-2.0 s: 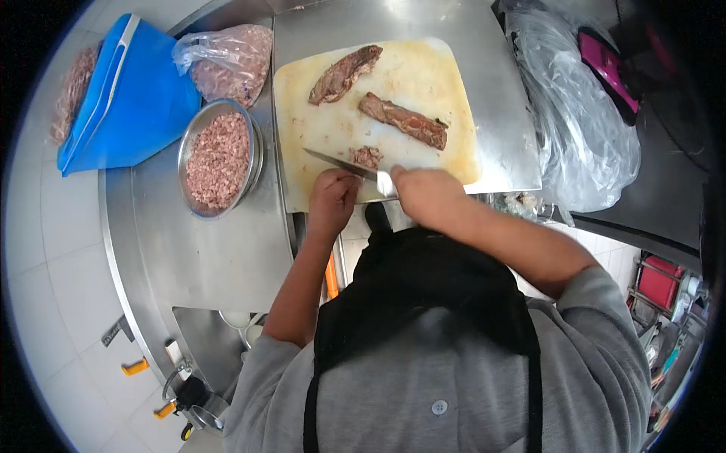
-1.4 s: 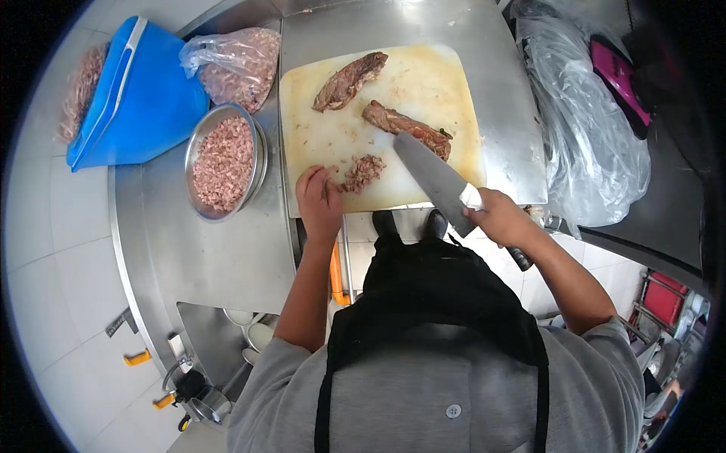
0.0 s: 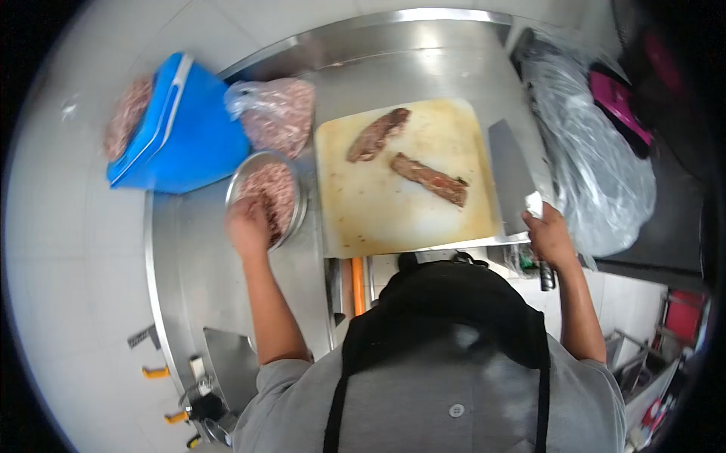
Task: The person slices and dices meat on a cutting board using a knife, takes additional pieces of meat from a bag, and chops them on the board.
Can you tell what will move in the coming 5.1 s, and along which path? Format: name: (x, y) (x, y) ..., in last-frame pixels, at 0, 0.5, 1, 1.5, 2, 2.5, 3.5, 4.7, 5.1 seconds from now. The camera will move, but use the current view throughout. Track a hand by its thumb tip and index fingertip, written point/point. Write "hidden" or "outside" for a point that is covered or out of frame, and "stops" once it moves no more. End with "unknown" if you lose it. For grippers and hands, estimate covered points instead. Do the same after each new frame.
large kitchen knife: (518, 195) (513, 207) (527, 212) (514, 210) (521, 214) (589, 223) (531, 207) (473, 217) (460, 208)
long strip of cooked meat: (430, 179) (436, 179) (421, 194) (426, 198) (423, 201) (435, 201) (427, 201) stops
left hand: (261, 203)/(257, 197) (458, 180)/(456, 169) (449, 185)/(440, 184) (443, 210)/(449, 198) (427, 178)/(428, 182) (508, 258)/(510, 256) (435, 212)/(431, 197) (440, 209)/(442, 203) (438, 210)/(440, 205)
right hand: (526, 214)/(529, 217) (521, 228)/(530, 232) (535, 235)/(540, 239) (528, 232)/(533, 230) (532, 241)/(537, 241) (592, 253)/(594, 249) (544, 235)/(550, 230) (505, 247)/(504, 237) (490, 232)/(489, 224)

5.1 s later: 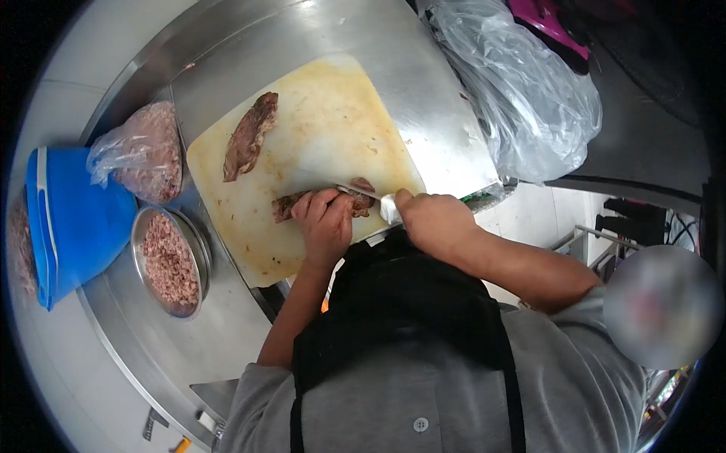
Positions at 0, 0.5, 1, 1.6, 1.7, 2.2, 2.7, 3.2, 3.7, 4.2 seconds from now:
large kitchen knife: (372, 196) (357, 196) (378, 211) (353, 200) (348, 197) (346, 198) (340, 198) (336, 198) (359, 216) (349, 207)
left hand: (346, 205)/(348, 199) (346, 210)/(349, 199) (342, 211)/(342, 202) (332, 212)/(333, 205) (332, 212)/(333, 205) (332, 211)/(333, 204) (330, 211)/(329, 206) (328, 215)/(328, 208) (323, 213)/(322, 206) (323, 212)/(322, 205)
right hand: (418, 215)/(413, 203) (405, 220)/(401, 209) (428, 237)/(424, 225) (397, 226)/(398, 219) (388, 210)/(391, 202) (391, 218)/(385, 204) (382, 218)/(379, 207) (385, 227)/(383, 215) (415, 243)/(412, 232) (399, 230)/(396, 221)

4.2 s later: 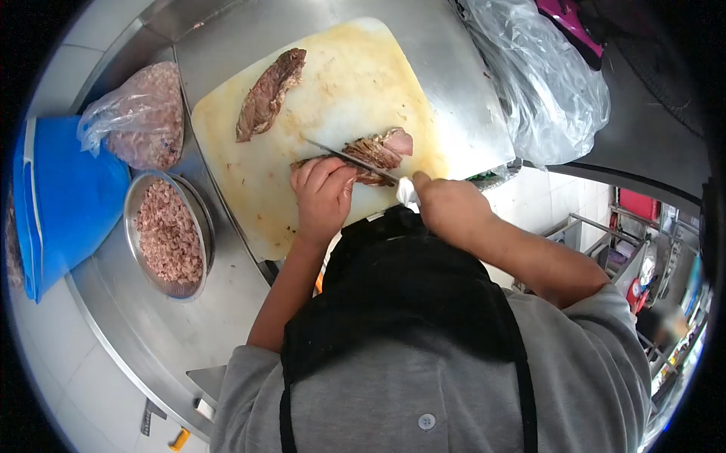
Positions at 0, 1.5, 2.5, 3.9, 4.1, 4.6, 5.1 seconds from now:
large kitchen knife: (379, 172) (383, 184) (308, 179) (323, 170) (338, 171) (306, 171) (324, 169)
long strip of cooked meat: (348, 162) (355, 163) (302, 171) (330, 157) stops
left hand: (351, 176)/(350, 168) (338, 179)/(339, 173) (278, 191)/(269, 175) (312, 181)/(314, 173) (300, 185)/(299, 176) stops
right hand: (432, 197)/(427, 189) (438, 218)/(434, 205) (358, 200)/(352, 190) (370, 189)/(365, 180) (398, 193)/(391, 181) (365, 185)/(358, 176) (378, 184)/(375, 174)

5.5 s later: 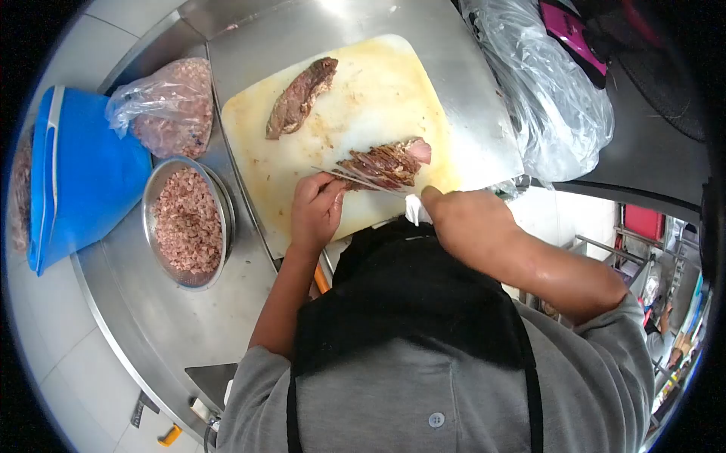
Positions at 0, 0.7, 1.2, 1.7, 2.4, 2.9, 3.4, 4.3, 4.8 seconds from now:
large kitchen knife: (386, 190) (367, 174) (375, 186) (384, 193) (360, 180) (347, 177) (348, 179) (439, 141) (480, 150)
long strip of cooked meat: (377, 166) (375, 164) (374, 166) (377, 164) (377, 163) (376, 161) (375, 161) (390, 164) (395, 162)
left hand: (338, 193)/(340, 183) (338, 194)/(340, 185) (337, 192)/(339, 184) (334, 194)/(337, 187) (334, 194)/(334, 185) (334, 197)/(336, 187) (335, 196)/(335, 187) (371, 182)/(369, 164) (424, 169)/(409, 127)
right hand: (448, 217)/(442, 208) (420, 192)/(416, 187) (421, 205)/(421, 201) (439, 218)/(436, 206) (412, 198)/(407, 192) (398, 192)/(391, 183) (399, 192)/(395, 186) (479, 175)/(484, 166) (509, 179)/(515, 175)

